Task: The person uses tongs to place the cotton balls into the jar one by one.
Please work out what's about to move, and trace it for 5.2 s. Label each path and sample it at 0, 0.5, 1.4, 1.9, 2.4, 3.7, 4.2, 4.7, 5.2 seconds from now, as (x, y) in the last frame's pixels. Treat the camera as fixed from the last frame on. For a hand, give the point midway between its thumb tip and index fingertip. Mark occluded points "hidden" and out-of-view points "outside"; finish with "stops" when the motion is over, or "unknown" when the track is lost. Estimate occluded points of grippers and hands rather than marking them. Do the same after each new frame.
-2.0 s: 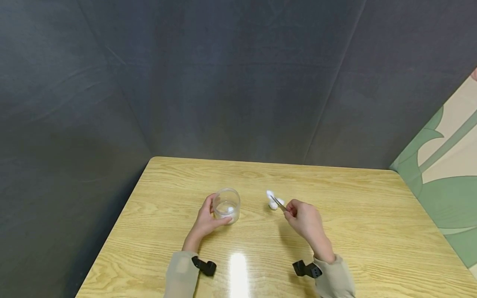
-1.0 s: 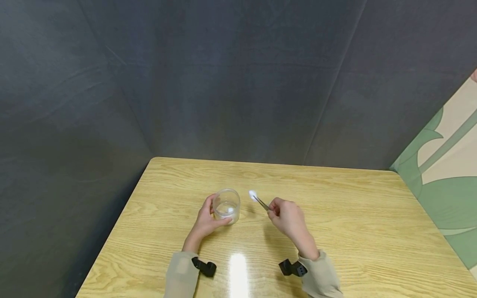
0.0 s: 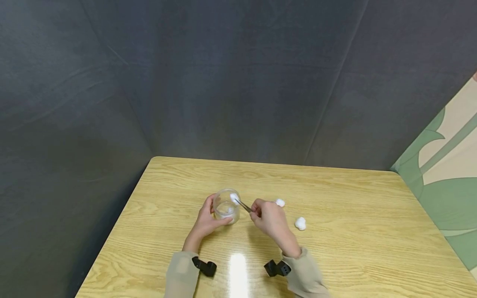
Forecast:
metal tweezers: (244, 206) (241, 207) (252, 205) (259, 205) (266, 205) (285, 207) stops
white cotton ball: (235, 198) (231, 203) (233, 209) stops
right hand: (258, 214) (255, 215) (264, 213) (272, 214) (278, 215) (297, 217) stops

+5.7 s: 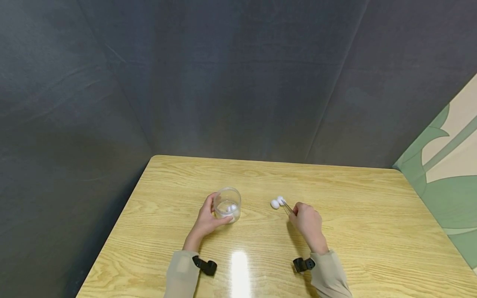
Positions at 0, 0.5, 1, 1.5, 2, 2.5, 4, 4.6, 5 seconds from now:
metal tweezers: (288, 208) (288, 205) (286, 204) (277, 201) (268, 200) (259, 199) (237, 203) (239, 203) (244, 204)
white cotton ball: (280, 200) (280, 198) (278, 195) (269, 193) (259, 191) (249, 190) (221, 206) stops
right hand: (300, 216) (300, 215) (298, 214) (290, 211) (281, 209) (272, 208) (250, 211) (252, 210) (257, 210)

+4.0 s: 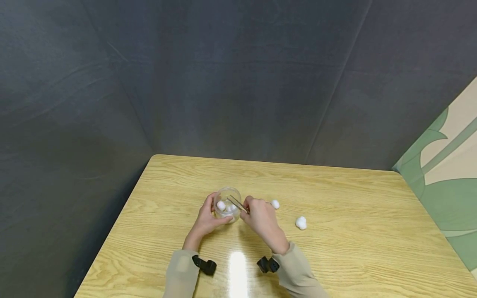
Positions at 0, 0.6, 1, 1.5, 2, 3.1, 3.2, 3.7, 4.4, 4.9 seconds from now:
metal tweezers: (237, 203) (239, 202) (244, 203) (250, 203) (256, 204) (270, 205) (272, 205) (277, 206) (281, 208) (281, 209)
right hand: (250, 211) (252, 210) (256, 210) (261, 212) (268, 213) (282, 215) (283, 215) (289, 216) (292, 218) (292, 218)

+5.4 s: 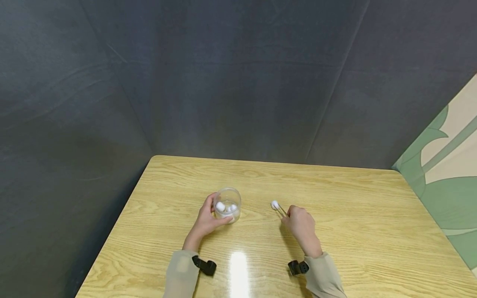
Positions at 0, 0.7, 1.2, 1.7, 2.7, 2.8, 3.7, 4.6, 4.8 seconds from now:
metal tweezers: (281, 210) (281, 209) (284, 205) (286, 204) (285, 200) (284, 200) (274, 200) (267, 199) (265, 200)
white cotton ball: (275, 204) (275, 202) (277, 198) (279, 195) (277, 191) (276, 191) (267, 191) (258, 190) (256, 190)
right hand: (292, 220) (294, 218) (296, 215) (298, 213) (297, 209) (297, 209) (287, 208) (280, 208) (279, 208)

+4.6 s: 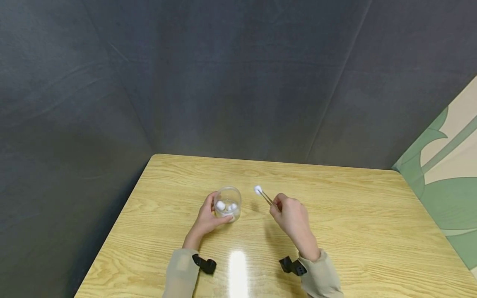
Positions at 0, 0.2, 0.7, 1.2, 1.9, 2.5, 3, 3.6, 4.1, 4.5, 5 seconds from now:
metal tweezers: (267, 199) (265, 199) (260, 199) (250, 203) (244, 203) (247, 203) (252, 203) (258, 204) (265, 205) (270, 202) (274, 202)
white cotton ball: (258, 190) (256, 190) (250, 191) (240, 194) (234, 196) (235, 200) stops
right hand: (280, 207) (279, 207) (273, 208) (263, 210) (257, 211) (258, 211) (264, 212) (270, 213) (277, 214) (281, 212) (285, 211)

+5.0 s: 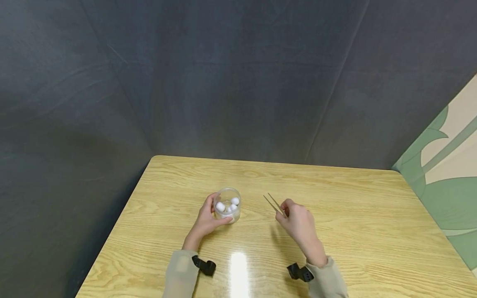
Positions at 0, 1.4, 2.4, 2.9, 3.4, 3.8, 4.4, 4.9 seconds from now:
metal tweezers: (274, 203) (283, 205) (292, 209) (300, 212) (306, 217) (307, 221) (307, 225) (306, 226)
right hand: (285, 212) (294, 214) (303, 218) (311, 223) (318, 229) (319, 233) (319, 237) (319, 238)

